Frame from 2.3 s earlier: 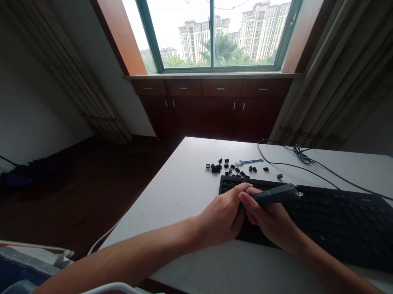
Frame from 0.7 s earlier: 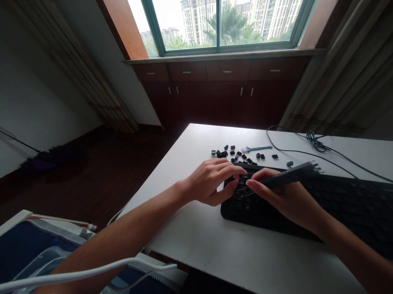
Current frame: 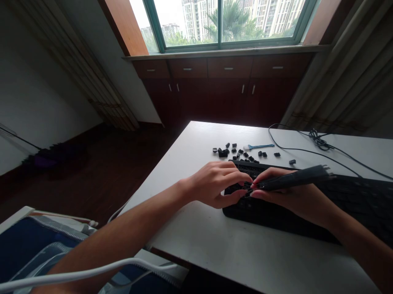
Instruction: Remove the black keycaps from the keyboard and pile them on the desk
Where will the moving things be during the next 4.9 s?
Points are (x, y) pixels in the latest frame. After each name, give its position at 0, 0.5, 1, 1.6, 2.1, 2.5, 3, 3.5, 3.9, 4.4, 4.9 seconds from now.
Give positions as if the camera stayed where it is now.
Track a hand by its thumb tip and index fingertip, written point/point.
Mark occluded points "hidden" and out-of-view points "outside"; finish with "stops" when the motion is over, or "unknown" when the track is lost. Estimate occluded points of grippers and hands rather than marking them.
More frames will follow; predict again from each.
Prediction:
dark keycap puller with wire loops: (289, 180) (288, 179) (289, 184) (288, 198) (317, 186) (325, 167) (322, 162) (318, 162) (317, 162) (315, 161) (312, 161)
black keycap: hidden hidden hidden hidden hidden (238, 169) (234, 160) (217, 143) stops
left hand: (243, 193)/(253, 184) (240, 189)/(253, 184) (240, 198)/(252, 186) (259, 204)/(267, 175) (256, 203)/(261, 176) (239, 195)/(248, 179) (234, 167)/(233, 158) (216, 148)/(216, 141) (215, 147)/(215, 138) (232, 162)/(238, 159) (226, 165)/(247, 159)
right hand: (255, 194)/(257, 187) (257, 196)/(254, 186) (254, 199)/(252, 188) (248, 198)/(247, 188) (262, 184)/(266, 174) (275, 165)/(275, 166) (280, 158)/(274, 162) (279, 159)/(273, 161) (277, 158)/(274, 162) (275, 159)/(272, 162) (275, 159)/(270, 164)

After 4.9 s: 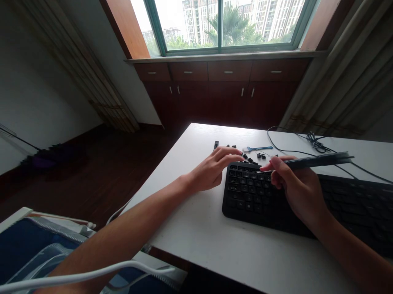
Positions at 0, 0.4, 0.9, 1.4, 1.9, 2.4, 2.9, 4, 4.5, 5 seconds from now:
dark keycap puller with wire loops: (308, 163) (309, 162) (307, 160) (314, 157) (296, 164) (290, 170) (291, 171) (284, 174) (283, 171) (281, 170)
black keyboard: (316, 204) (316, 204) (317, 205) (315, 203) (313, 199) (309, 199) stops
left hand: (225, 166)/(246, 160) (226, 225)/(255, 171) (228, 222)/(257, 172) (228, 213)/(255, 165) (229, 211)/(252, 166) (238, 175)/(244, 167) (236, 163)/(239, 161) (247, 184)/(251, 169) (248, 185)/(250, 170) (247, 181)/(250, 167)
right hand: (272, 161)/(269, 165) (273, 161)/(270, 165) (271, 158)/(267, 163) (279, 156)/(274, 161) (262, 174)/(260, 175) (256, 178)/(256, 178) (259, 175)/(257, 171) (255, 182)/(254, 172) (267, 167)/(256, 165) (269, 168)/(256, 165)

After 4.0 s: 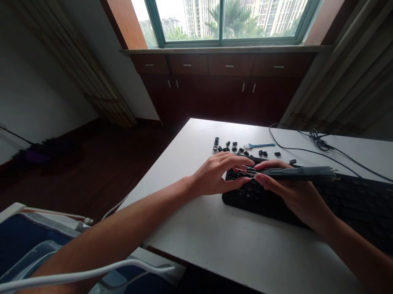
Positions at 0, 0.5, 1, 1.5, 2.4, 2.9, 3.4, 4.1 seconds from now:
dark keycap puller with wire loops: (290, 173) (289, 169) (287, 168) stops
left hand: (249, 183)/(255, 167) (250, 184)/(254, 168) (250, 180)/(253, 165) (249, 179)/(253, 166) (244, 164)/(246, 161) (244, 166)/(246, 161) (245, 170)/(250, 160) (243, 170)/(248, 158)
right hand: (258, 180)/(257, 170) (272, 165)/(259, 163) (274, 166)/(260, 163) (273, 165)/(260, 164) (275, 162)/(264, 165) (271, 164)/(262, 164) (271, 165)/(263, 167) (269, 168)/(260, 158)

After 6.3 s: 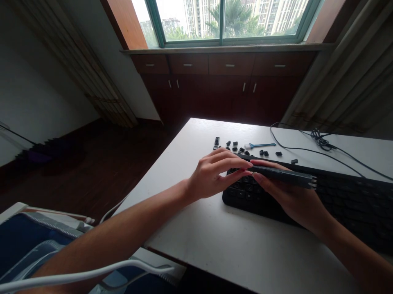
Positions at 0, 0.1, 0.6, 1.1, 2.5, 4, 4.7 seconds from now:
dark keycap puller with wire loops: (280, 176) (279, 176) (279, 174) (277, 171) (245, 168) (253, 174) (254, 174)
left hand: (249, 178)/(254, 168) (249, 177)/(256, 164) (246, 177)/(258, 149) (251, 182)/(255, 161) (247, 177)/(254, 164) (248, 181)/(261, 170) (248, 181)/(263, 168)
right hand: (257, 179)/(252, 163) (256, 180)/(251, 163) (257, 177)/(250, 161) (269, 173)/(257, 164) (267, 180)/(266, 168) (265, 181)/(263, 183) (267, 182)/(263, 180)

